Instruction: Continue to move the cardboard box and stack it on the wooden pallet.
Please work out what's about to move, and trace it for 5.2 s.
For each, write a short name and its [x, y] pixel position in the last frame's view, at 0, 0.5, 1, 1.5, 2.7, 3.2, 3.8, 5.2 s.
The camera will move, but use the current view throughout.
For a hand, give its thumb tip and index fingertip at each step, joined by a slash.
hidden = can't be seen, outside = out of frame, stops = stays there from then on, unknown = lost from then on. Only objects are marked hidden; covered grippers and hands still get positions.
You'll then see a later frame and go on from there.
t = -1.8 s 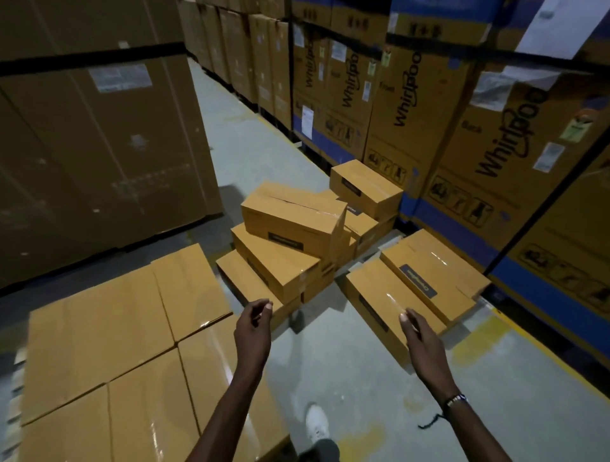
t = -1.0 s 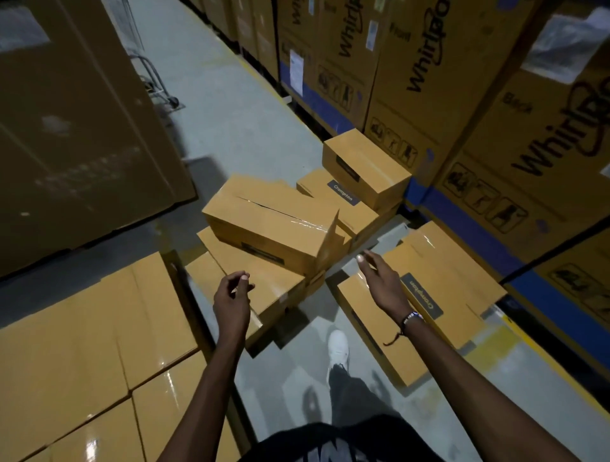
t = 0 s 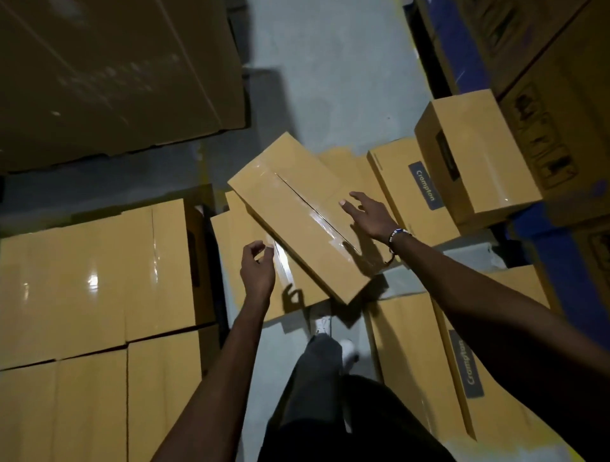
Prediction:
brown taped cardboard box: [307, 214] [300, 214] [288, 209] [204, 296] outside outside outside outside
left hand: [269, 246]/[264, 242] [290, 238]/[277, 235] [263, 245]/[242, 238] [129, 411]/[77, 412] outside unknown
right hand: [341, 202]/[349, 195] [334, 192]/[348, 187] [323, 192]/[330, 174] [224, 289]/[216, 243] outside outside outside outside

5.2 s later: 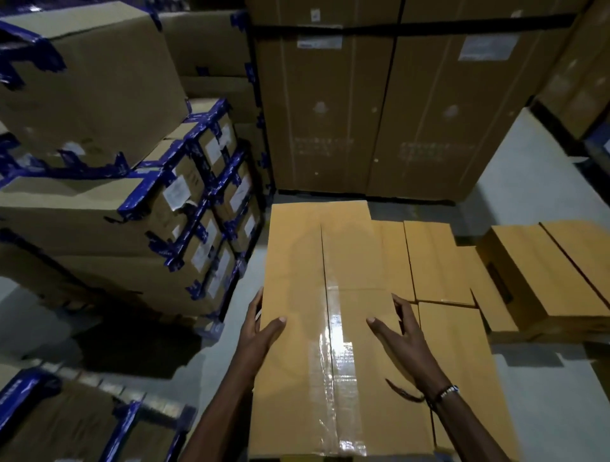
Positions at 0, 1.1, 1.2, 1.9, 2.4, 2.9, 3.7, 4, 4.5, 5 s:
brown taped cardboard box: [330, 319] [335, 249] [335, 250] [335, 251] [336, 244] [338, 238] [339, 238] [338, 238] [334, 241] [334, 241]
left hand: [283, 318]/[265, 289] [312, 225]/[304, 217] [311, 228]/[305, 219] [313, 242]/[309, 231] [307, 264]/[302, 257] [309, 265]/[308, 256] [310, 265]/[307, 257] [310, 264]/[306, 257] [305, 250]/[306, 245] [289, 286]/[292, 280]
right hand: [372, 321]/[389, 293] [351, 226]/[365, 219] [349, 228]/[362, 221] [348, 243]/[361, 235] [350, 267]/[360, 263] [357, 268]/[365, 264] [356, 267]/[365, 264] [361, 269]/[366, 267] [380, 251]/[380, 249] [426, 314]/[413, 306]

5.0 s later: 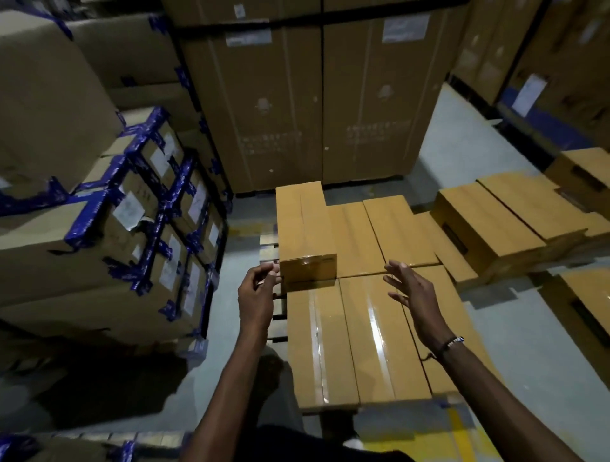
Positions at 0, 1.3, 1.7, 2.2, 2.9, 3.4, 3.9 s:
left hand: [273, 271]/[275, 265] [608, 409]/outside outside outside [592, 183]/[590, 181] [551, 164]/[547, 165] [497, 188]/[492, 190]
right hand: [403, 266]/[390, 264] outside outside outside outside outside/[609, 151] [548, 174]/[541, 178]

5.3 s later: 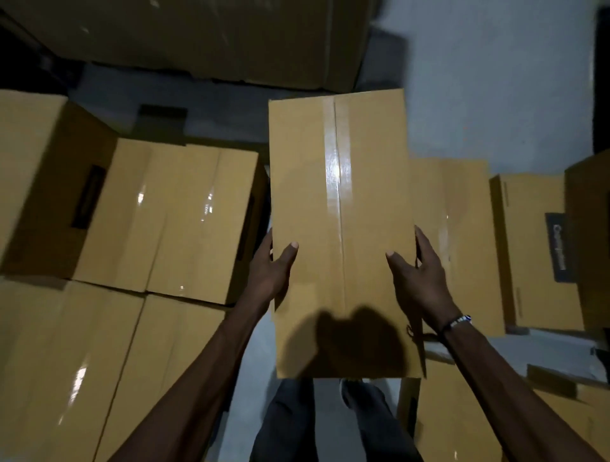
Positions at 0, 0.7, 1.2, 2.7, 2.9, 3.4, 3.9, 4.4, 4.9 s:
brown taped cardboard box: [341, 229] [145, 344] outside hidden hidden hidden outside outside outside
left hand: [294, 243]/[282, 226] outside unknown

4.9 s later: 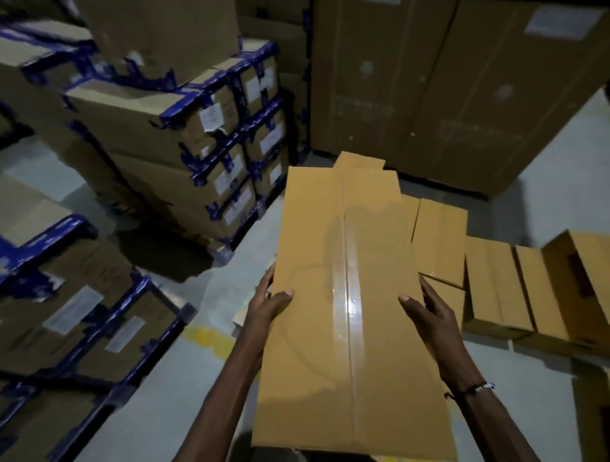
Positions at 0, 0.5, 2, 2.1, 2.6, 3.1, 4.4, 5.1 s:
brown taped cardboard box: [348, 300] [389, 264] [415, 197] [412, 198] [399, 211] [399, 222] [400, 212] [399, 211]
left hand: [295, 292]/[281, 266] [350, 243]/[336, 221] [387, 179]/[382, 169] [386, 179]/[381, 170] [380, 193]/[375, 187] [375, 205]/[373, 193] [361, 239]/[366, 219] [359, 233]/[366, 217]
right hand: [400, 296]/[414, 269] [444, 258]/[459, 241] [440, 182]/[451, 184] [436, 183]/[446, 184] [423, 203]/[432, 201] [417, 215]/[427, 212] [412, 242]/[423, 251] [414, 240]/[425, 249]

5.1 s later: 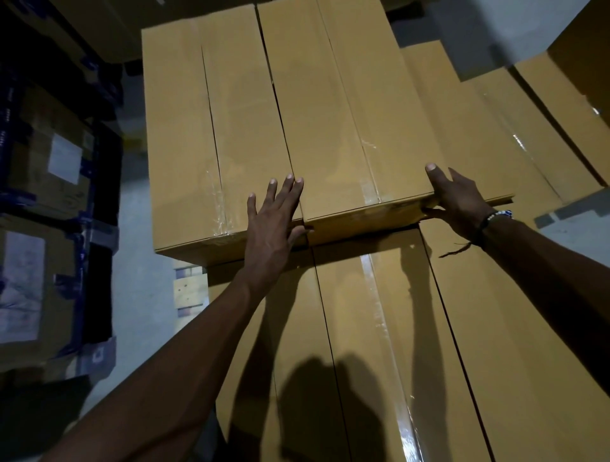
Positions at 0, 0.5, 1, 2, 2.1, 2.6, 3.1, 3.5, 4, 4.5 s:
brown taped cardboard box: [216, 138] [216, 138] [216, 138] [216, 138] [216, 138] [216, 138] [222, 136] [223, 139] [228, 137] [228, 134]
brown taped cardboard box: [349, 114] [350, 111] [349, 112] [355, 113] [355, 112] [353, 102] stops
left hand: [302, 225]/[295, 177] [300, 227]/[295, 178] [301, 227]/[294, 178] [295, 230]/[294, 180] [295, 231]/[294, 180] [288, 217]/[282, 183] [198, 178]/[177, 160] [191, 174]/[161, 162] [194, 175]/[164, 162] [198, 172]/[169, 163]
right hand: [427, 170]/[445, 170] [426, 168]/[446, 171] [429, 167]/[440, 178] [431, 177]/[437, 195] [432, 175]/[436, 192] [404, 168]/[436, 154] [280, 148]/[293, 130] [261, 144]/[286, 136] [267, 153]/[286, 133] [279, 157]/[289, 124]

